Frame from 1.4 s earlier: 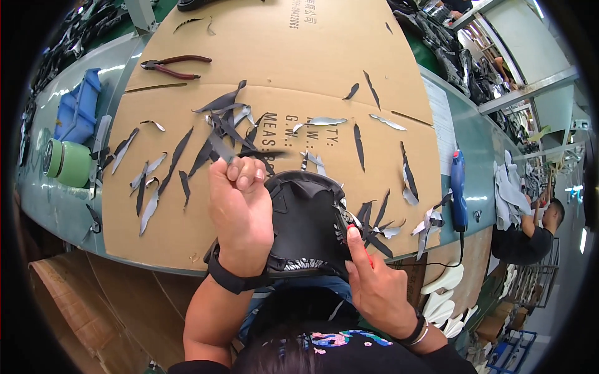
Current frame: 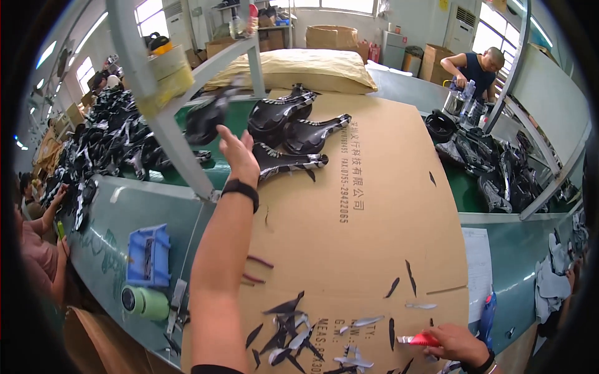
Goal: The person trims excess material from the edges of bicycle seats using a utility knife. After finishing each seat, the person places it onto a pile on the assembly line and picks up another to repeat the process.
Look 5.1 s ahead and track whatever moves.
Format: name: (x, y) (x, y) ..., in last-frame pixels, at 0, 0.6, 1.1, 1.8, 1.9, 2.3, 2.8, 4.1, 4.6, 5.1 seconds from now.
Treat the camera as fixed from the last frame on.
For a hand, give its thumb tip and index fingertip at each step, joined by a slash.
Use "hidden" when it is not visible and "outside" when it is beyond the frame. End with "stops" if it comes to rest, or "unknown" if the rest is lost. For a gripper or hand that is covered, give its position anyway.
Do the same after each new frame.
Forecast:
red utility knife: (419, 339) (419, 341) (452, 315) hidden hidden hidden hidden hidden hidden hidden
black and silver bicycle seat: (208, 117) (197, 130) hidden hidden hidden hidden hidden hidden hidden hidden
black and silver bicycle seat: (309, 134) (313, 139) (242, 111) hidden hidden hidden hidden hidden hidden hidden
black and silver bicycle seat: hidden hidden (464, 141) (459, 154) (444, 153) (464, 157) (474, 164) (450, 205) stops
black and silver bicycle seat: hidden hidden (527, 166) (514, 201) (503, 201) (516, 191) (468, 208) hidden hidden hidden
black and silver bicycle seat: hidden hidden (486, 143) (486, 143) (486, 143) (486, 143) (486, 143) (486, 143) (481, 169) (475, 218)
black and silver bicycle seat: hidden hidden (442, 129) (442, 129) (442, 129) (442, 129) (442, 129) (442, 129) (453, 131) (457, 144)
black and silver bicycle seat: hidden hidden hidden hidden hidden hidden (527, 139) (497, 149) (492, 159) (474, 180)
left hand: (219, 129)/(230, 132) (351, 172)/(349, 157) (231, 132)/(218, 125) (447, 153)/(432, 156) (429, 152)/(416, 156) (452, 170)/(447, 173) (474, 193)/(467, 189) (439, 130)/(432, 133) (453, 140)/(448, 135) (442, 148)/(440, 147)
right hand: (425, 351)/(427, 333) (413, 361)/(416, 345) (522, 312)/(520, 292) (519, 194)/(527, 201) (512, 196)/(522, 203) (523, 191)/(516, 192) (502, 195)/(490, 197) (497, 149)/(498, 152) (500, 167)/(499, 158) (489, 188)/(483, 184)

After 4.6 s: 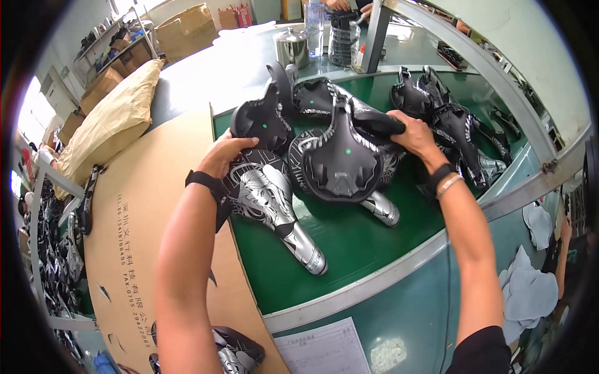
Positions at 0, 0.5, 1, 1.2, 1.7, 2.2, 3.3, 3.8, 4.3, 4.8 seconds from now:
black and silver bicycle seat: (342, 161) (315, 291) (342, 342) stops
black and silver bicycle seat: (260, 122) (195, 216) (214, 205) (214, 205) (225, 216) (220, 265) hidden hidden hidden hidden
black and silver bicycle seat: (374, 120) (302, 220) hidden hidden hidden hidden hidden hidden hidden hidden
black and silver bicycle seat: (459, 136) (459, 136) (459, 136) (459, 136) (438, 135) (331, 267) hidden hidden hidden hidden
black and silver bicycle seat: (409, 96) (409, 96) (409, 96) (409, 96) (409, 96) (409, 96) (409, 96) (409, 96) (367, 122) hidden
black and silver bicycle seat: hidden hidden hidden hidden hidden (452, 113) (407, 131) hidden hidden hidden
black and silver bicycle seat: hidden hidden hidden hidden hidden (438, 124) (438, 124) (438, 124) (405, 121) (341, 165)
black and silver bicycle seat: hidden (512, 184) (512, 184) (512, 184) (512, 184) (512, 184) (512, 184) (483, 188) hidden hidden
left hand: (258, 142)/(254, 131) (163, 250)/(167, 242) (75, 335)/(68, 306) (84, 191)/(96, 177) (205, 192)/(193, 170) (201, 274)/(223, 251) (216, 167)/(211, 168) (306, 141)/(266, 139) (302, 135)/(298, 135) (103, 115)/(153, 77)
right hand: (391, 136)/(387, 116) (333, 239)/(325, 222) outside (372, 159)/(382, 125) (433, 176)/(436, 164) (338, 279)/(325, 270) (404, 196)/(407, 161) (444, 180)/(446, 158) (435, 124)/(443, 127) (393, 170)/(378, 169)

